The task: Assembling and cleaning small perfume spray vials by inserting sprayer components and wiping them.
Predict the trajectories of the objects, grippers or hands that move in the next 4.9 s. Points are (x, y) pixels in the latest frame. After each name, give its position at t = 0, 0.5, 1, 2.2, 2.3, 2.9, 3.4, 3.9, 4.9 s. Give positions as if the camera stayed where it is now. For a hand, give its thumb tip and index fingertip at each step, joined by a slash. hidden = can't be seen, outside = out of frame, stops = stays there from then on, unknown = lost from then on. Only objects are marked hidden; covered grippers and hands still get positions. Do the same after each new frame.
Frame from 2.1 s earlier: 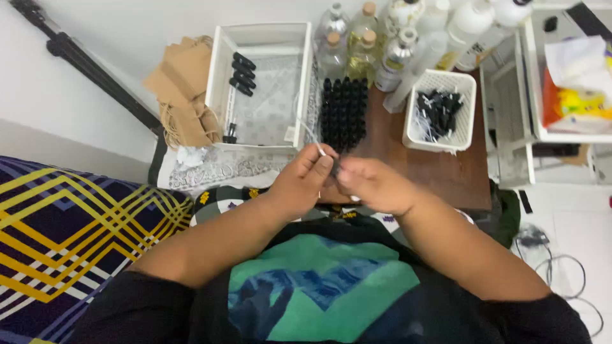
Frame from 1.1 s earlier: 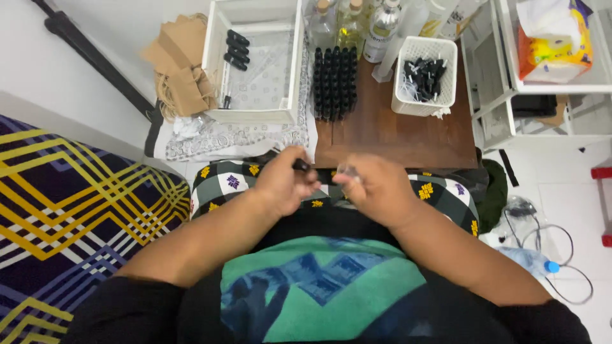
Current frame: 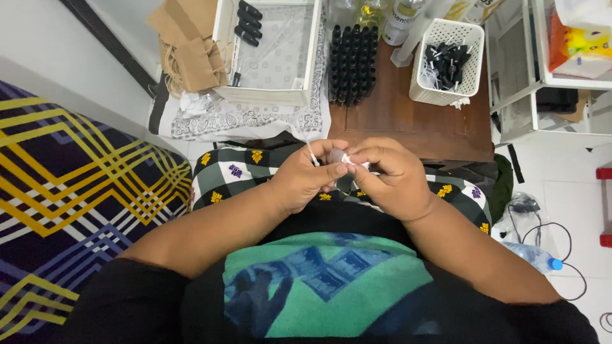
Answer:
thin white dip tube: (311, 150) (316, 141) (316, 139) (314, 137) (315, 139) (309, 137) (330, 170) (310, 138) (332, 172)
small clear plastic cap: (336, 156) (345, 151) (343, 149) (343, 146) (343, 149) (342, 151) (347, 159) (337, 142) (344, 153)
small white tissue wad: (350, 162) (353, 149) (352, 148) (352, 150) (352, 152) (353, 156) (354, 163) (345, 142) (350, 156)
left hand: (348, 168)/(346, 147) (342, 147)/(349, 145) (340, 143)/(345, 144) (339, 143)/(345, 141) (343, 147)/(346, 144) (331, 138)/(344, 138) (350, 160)/(350, 152) (333, 142)/(336, 137) (344, 155)/(347, 146)
right hand: (347, 165)/(350, 158) (359, 155)/(361, 145) (357, 152)/(355, 142) (363, 151)/(355, 144) (360, 152)/(351, 146) (360, 155)/(360, 151) (360, 160)/(359, 158) (350, 157)/(354, 137) (357, 158)/(356, 161)

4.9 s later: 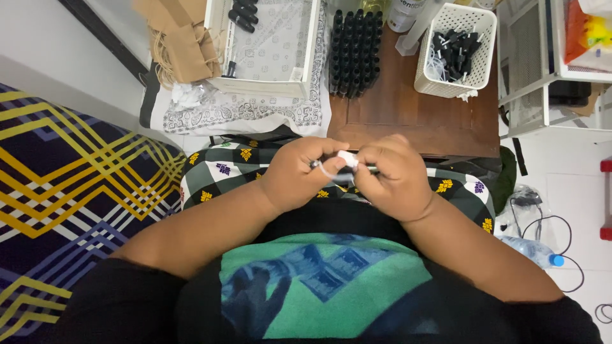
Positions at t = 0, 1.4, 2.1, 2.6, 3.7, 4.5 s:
thin white dip tube: (330, 176) (328, 169) (334, 185) (323, 141) (322, 132) (321, 141)
left hand: (344, 159)/(346, 148) (346, 159)/(344, 148) (349, 157)/(346, 146) (339, 149)/(338, 146) (328, 139)/(338, 152) (343, 148)/(341, 150)

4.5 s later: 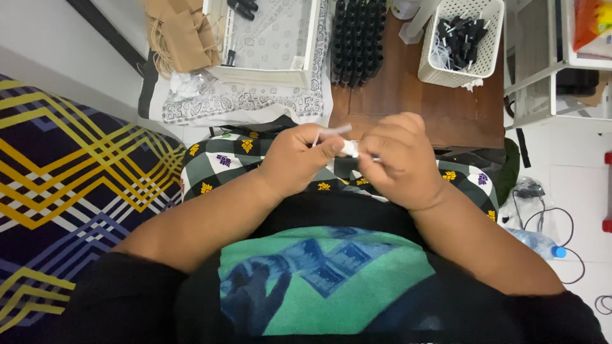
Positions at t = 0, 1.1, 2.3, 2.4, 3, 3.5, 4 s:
black sprayer pump head: hidden hidden (323, 153) (327, 151) (330, 123) (331, 131) (329, 146)
thin white dip tube: (326, 131) (327, 124) (327, 98) (331, 97) (339, 74) (349, 81) (347, 94)
small clear plastic cap: (346, 147) (345, 149) (343, 129) (347, 128) hidden hidden hidden
small white tissue wad: (351, 148) (349, 149) (380, 127) (387, 135) (444, 88) (402, 97) (351, 119)
left hand: (348, 138)/(346, 140) (344, 146)/(348, 139) (338, 123)/(340, 125) (342, 123)/(344, 124) (334, 104)/(338, 104) (338, 110)/(342, 115) (337, 122)/(340, 127)
right hand: (356, 152)/(360, 151) (358, 153)/(356, 151) (403, 124)/(392, 109) (399, 106)/(385, 114) (454, 46)/(445, 57) (402, 99)/(413, 84) (351, 127)/(354, 108)

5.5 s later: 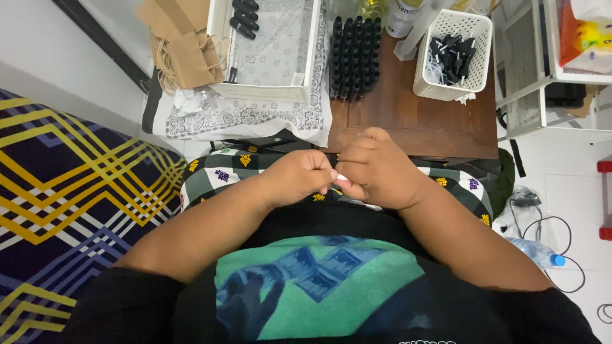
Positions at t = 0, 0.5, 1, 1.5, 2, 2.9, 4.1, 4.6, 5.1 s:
black sprayer pump head: hidden hidden hidden hidden hidden (312, 123) (336, 143) (338, 146) (352, 155)
thin white dip tube: (340, 178) (344, 167) (341, 114) (352, 136) (343, 120) hidden hidden hidden hidden
small white tissue wad: (342, 177) (363, 162) (364, 127) (352, 139) (337, 142) hidden (350, 135) (356, 144) (369, 156)
left hand: (335, 176)/(329, 186) (323, 174)/(322, 179) (324, 138)/(326, 147) (340, 156)/(334, 170) (329, 142)/(329, 153) (313, 125)/(316, 111) (340, 151)/(333, 138) (334, 144)/(331, 140) (342, 141)/(345, 149)
right hand: (336, 183)/(337, 172) (360, 167)/(364, 156) (370, 130)/(358, 121) (354, 126)/(349, 129) (342, 137)/(334, 131) (471, 65)/(469, 80) (355, 141)/(346, 131) (355, 152)/(350, 133) (364, 160)/(363, 148)

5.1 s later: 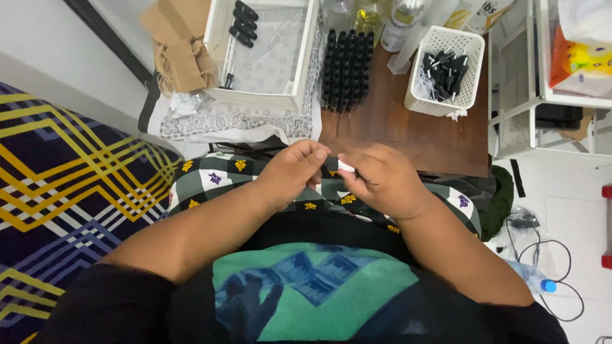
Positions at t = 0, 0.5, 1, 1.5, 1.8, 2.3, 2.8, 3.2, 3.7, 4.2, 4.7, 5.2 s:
black sprayer pump head: (330, 164) (344, 167) (344, 169) (342, 169) (344, 165) (343, 160) (315, 145) (292, 132) (279, 117) (277, 125) (281, 130) (290, 129)
small white tissue wad: (345, 166) (365, 167) (365, 172) (364, 173) (363, 167) (361, 171) (332, 157) (345, 139) (369, 128) (359, 132) (361, 134) (375, 143)
left hand: (322, 150)/(326, 158) (350, 173)/(350, 155) (346, 176)/(343, 157) (343, 180)/(335, 152) (342, 170)/(345, 151) (343, 165)/(342, 155) (322, 151)/(314, 130) (293, 135)/(290, 116) (263, 104)/(286, 109) (271, 114)/(279, 122) (278, 117)/(282, 126) (282, 113)/(294, 125)
right hand: (341, 170)/(340, 158) (359, 173)/(360, 165) (353, 174)/(356, 165) (353, 175)/(356, 166) (353, 173)/(352, 171) (351, 172)/(355, 164) (329, 160)/(328, 152) (345, 141)/(345, 132) (373, 126)/(374, 126) (361, 130)/(362, 130) (362, 131)/(364, 131) (373, 130)/(369, 137)

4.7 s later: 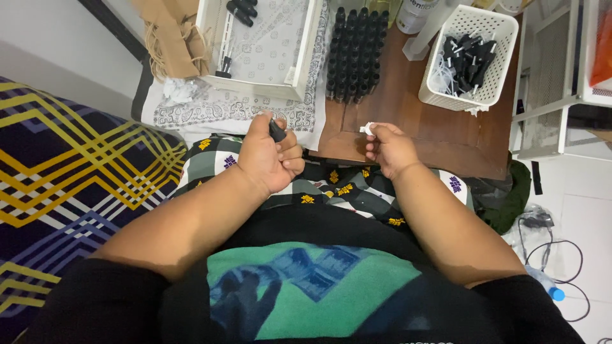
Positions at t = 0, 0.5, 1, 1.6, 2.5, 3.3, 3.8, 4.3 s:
black sprayer pump head: (276, 131) (287, 130) (341, 159) (489, 86) hidden hidden hidden hidden
small white tissue wad: (367, 129) (382, 141) (356, 160) hidden hidden (383, 124) (379, 125) (381, 118)
black perfume spray vial: (240, 14) (240, 14) (240, 14) (240, 14) (240, 14) (239, 15) (246, 26) (246, 38)
left hand: (273, 116)/(278, 127) (277, 112)/(291, 126) (333, 165)/(336, 159) (259, 118)/(264, 105) (250, 101)/(254, 113) (239, 36)/(242, 26) (243, 32)/(240, 26) (249, 34)/(256, 46)
right hand: (369, 127)/(371, 126) (380, 126)/(376, 134) (336, 166)/(336, 151) (487, 85)/(495, 85) (441, 93)/(450, 77) (379, 128)/(390, 126) (376, 128)/(385, 125) (376, 121)/(386, 123)

